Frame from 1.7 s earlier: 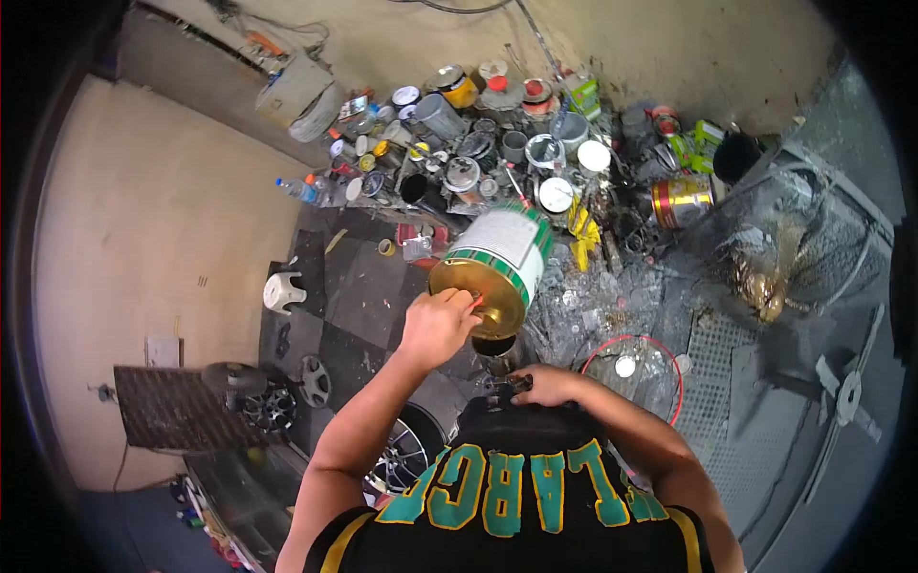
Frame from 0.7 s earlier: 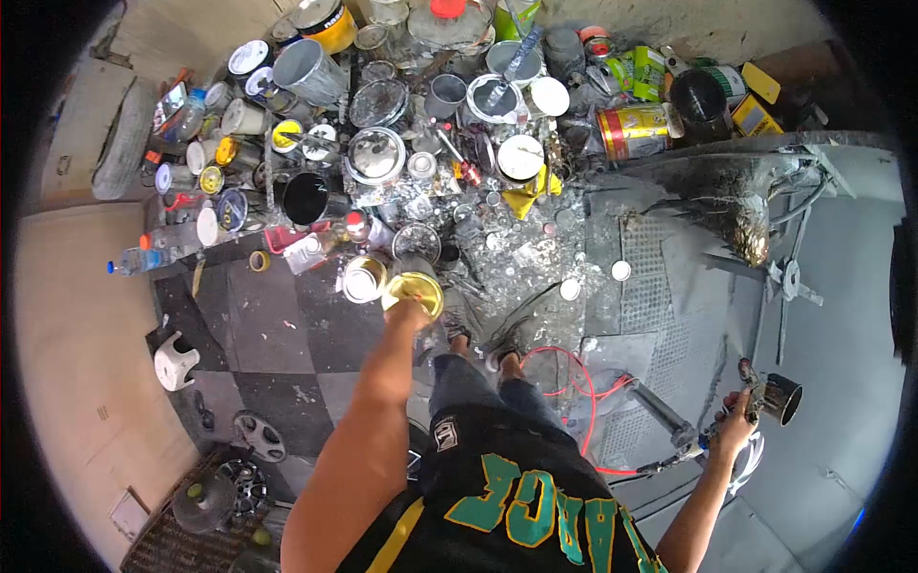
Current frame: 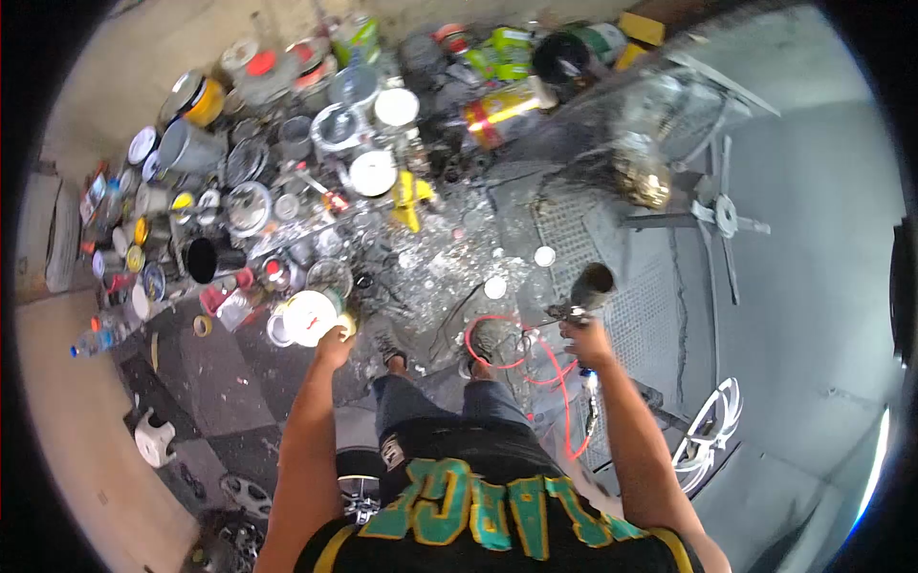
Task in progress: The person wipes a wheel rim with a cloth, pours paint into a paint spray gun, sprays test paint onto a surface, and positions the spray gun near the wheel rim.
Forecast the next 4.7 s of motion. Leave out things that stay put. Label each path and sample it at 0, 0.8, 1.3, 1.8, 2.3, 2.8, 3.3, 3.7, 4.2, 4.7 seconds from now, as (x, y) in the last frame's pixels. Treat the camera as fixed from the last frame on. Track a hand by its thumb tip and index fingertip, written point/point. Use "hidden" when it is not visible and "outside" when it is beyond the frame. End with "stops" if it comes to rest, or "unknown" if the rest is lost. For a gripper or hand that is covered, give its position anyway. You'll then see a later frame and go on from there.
green and white can with gold top: (317, 317) (305, 282) stops
spray gun with open dark metal cup: (582, 299) (707, 316) (603, 435) (551, 505) (527, 555) outside outside stops
red air hose: (538, 348) (647, 375) (622, 449) (581, 488) (567, 524) (540, 480) (552, 526) (541, 482) stops
left hand: (354, 337)/(344, 328) (584, 372)/(584, 352) (537, 439)/(534, 430) (493, 473)/(490, 465) (507, 519)/(508, 512) (462, 494)/(459, 485) (517, 541)/(517, 535) (452, 514)/(453, 504) (458, 532)/(451, 517) (452, 535)/(439, 515)
right hand: (562, 334)/(562, 329) (681, 313)/(696, 297) (602, 414)/(603, 412) (559, 484)/(560, 483) (545, 542)/(538, 539) outside outside outside (588, 561)/(583, 558) outside

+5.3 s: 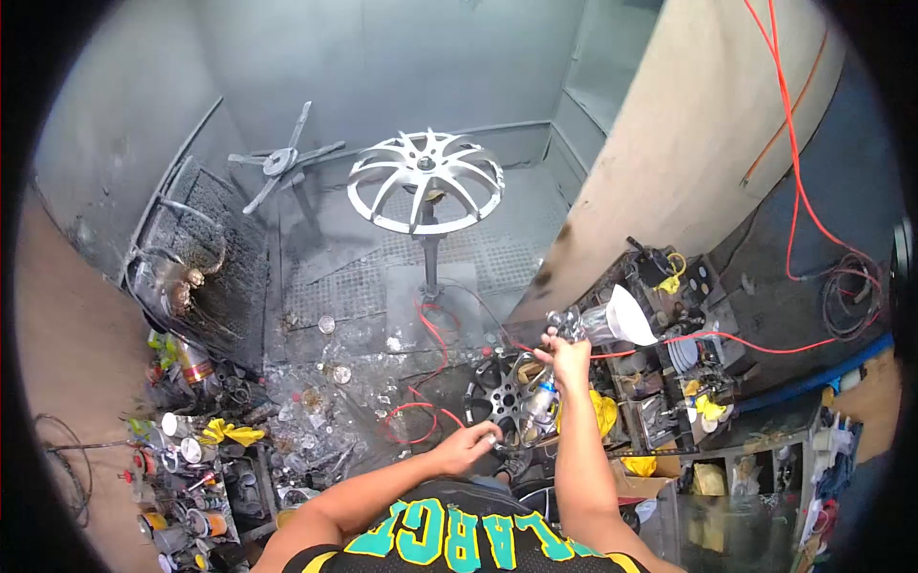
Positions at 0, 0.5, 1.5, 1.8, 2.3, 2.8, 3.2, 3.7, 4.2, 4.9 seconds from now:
chrome spray gun with white paper strainer in its cup: (585, 324) (468, 304) (365, 419) (346, 438) (333, 374) (428, 279) (481, 256) (480, 223) (478, 219) (500, 221)
red air hose: (417, 388) (344, 415) (372, 343) (422, 413) (410, 379) (482, 295) (450, 224) (441, 181) (467, 192) (443, 220)
left hand: (494, 439)/(501, 436) (421, 444)/(433, 455) (337, 435)/(348, 431) (332, 458)/(345, 455) (345, 444)/(356, 434) (352, 336)/(342, 344) (422, 181)/(417, 173) (443, 188)/(449, 180) (420, 193)/(441, 198) (481, 198)/(495, 197)
right hand: (551, 338)/(553, 324) (420, 328)/(425, 315) (354, 455)/(354, 428) (356, 467)/(345, 441) (325, 410)/(321, 381) (409, 310)/(403, 298) (455, 281)/(453, 257) (441, 228)/(459, 218) (443, 218)/(466, 215) (463, 212)/(488, 215)

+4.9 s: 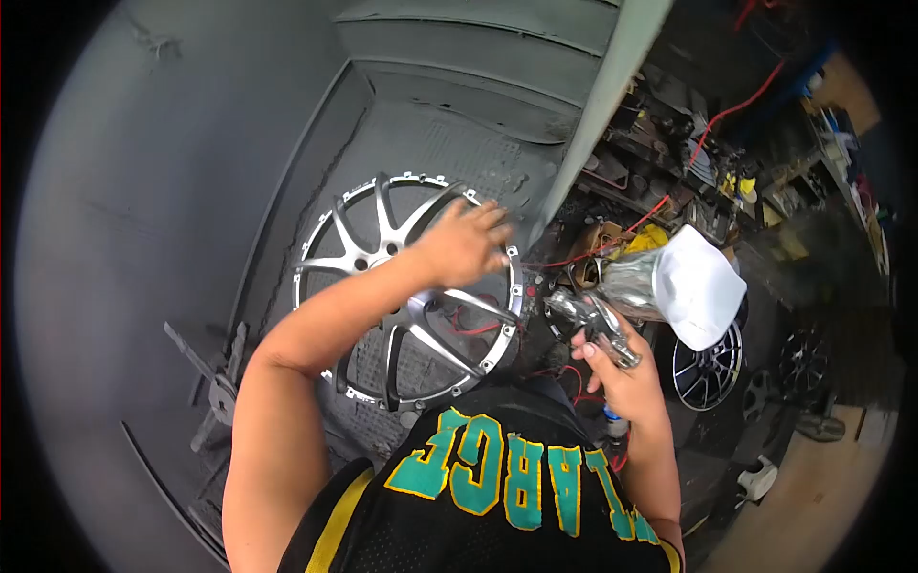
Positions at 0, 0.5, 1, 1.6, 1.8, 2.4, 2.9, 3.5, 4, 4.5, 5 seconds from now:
chrome spray gun with white paper strainer in its cup: (617, 304) (602, 356) (566, 467) (615, 457) (601, 445) (403, 397) (354, 400) (387, 381) (367, 367) (361, 410) (462, 408)
red air hose: (571, 375) (468, 376) (494, 468) (542, 466) (529, 450) (333, 376) (292, 368) (301, 360) (300, 356) (296, 392) (428, 458)
left hand: (504, 260)/(504, 235) (583, 429)/(576, 422) (613, 480)/(606, 472) (633, 479)/(634, 473) (617, 470)/(616, 465) (494, 464)/(502, 460) (462, 478)/(473, 469) (433, 447)/(443, 433) (310, 308)/(311, 294) (335, 369)/(352, 360) (423, 391)/(434, 376)
right hand: (584, 347)/(590, 305) (595, 418)/(574, 373) (590, 514)/(541, 494) (623, 509)/(582, 487) (608, 503)/(570, 475) (403, 470)/(372, 427) (351, 477)/(334, 425) (361, 450)/(381, 392) (347, 434)/(366, 380) (366, 487)/(356, 434) (460, 471)/(444, 419)

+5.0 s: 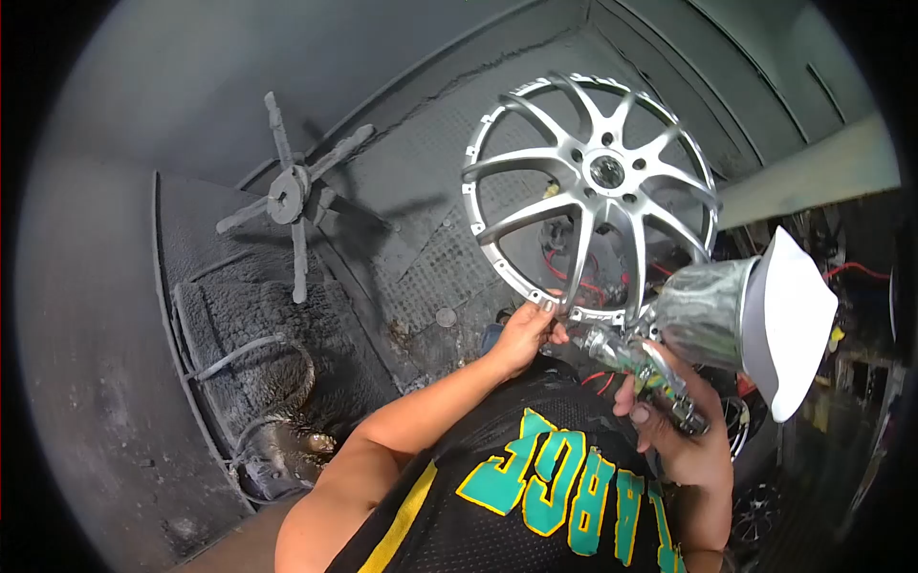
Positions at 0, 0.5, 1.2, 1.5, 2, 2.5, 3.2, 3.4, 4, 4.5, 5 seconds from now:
chrome spray gun with white paper strainer in its cup: (677, 344) (697, 335) (707, 322) (692, 337) (758, 345) (782, 382) (785, 356) (782, 347) (789, 340) stops
red air hose: (595, 378) (623, 390) (628, 368) (623, 364) (661, 364) (694, 391) (727, 371) (727, 368) (734, 363) stops
silver ten-spoke wheel rim face: (598, 189) (603, 193) (609, 187) (615, 183) (634, 177) (655, 181) (659, 186) (654, 186) stops
left hand: (550, 303)/(565, 295) (558, 318)/(569, 304) (564, 318)/(575, 306) (566, 317)/(577, 304) (564, 338)/(567, 343) (573, 322)/(582, 300) (541, 316)/(544, 309) (536, 318)/(542, 313) (530, 318)/(544, 306) stops
right hand: (633, 410)/(638, 345) (652, 391)/(656, 331) (663, 372)/(672, 314) (649, 392)/(654, 334) (713, 376)/(721, 334) (750, 394)/(760, 365) (757, 360)/(770, 335) (752, 352)/(763, 326) (762, 340)/(771, 317) (761, 337)/(768, 313) (769, 336)/(776, 317)

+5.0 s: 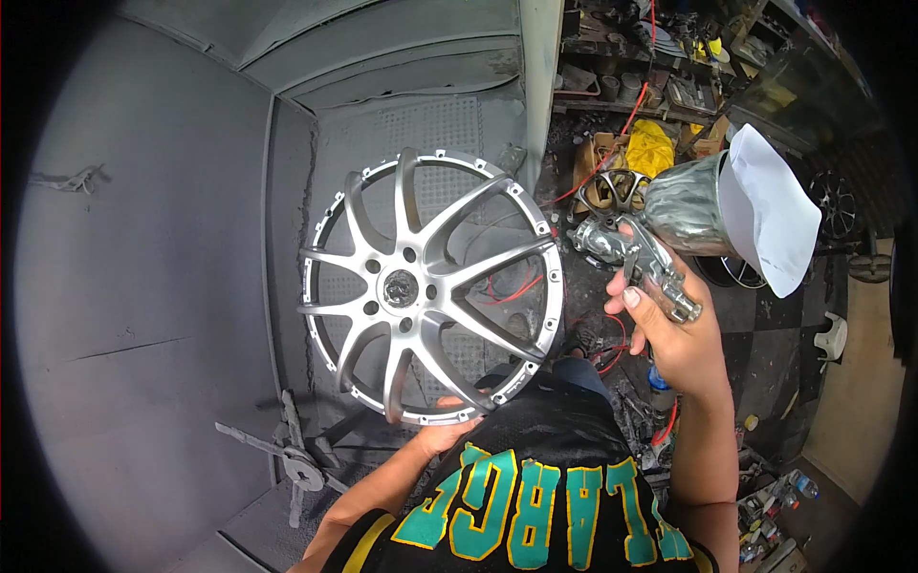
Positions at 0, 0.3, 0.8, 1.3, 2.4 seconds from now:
chrome spray gun with white paper strainer in its cup: (664, 239) (656, 253) (654, 246) (652, 250) (644, 253)
right hand: (627, 289)/(627, 234) (617, 318)/(614, 257) (618, 302)/(618, 247) (616, 307)/(617, 252) (602, 311)/(607, 253)

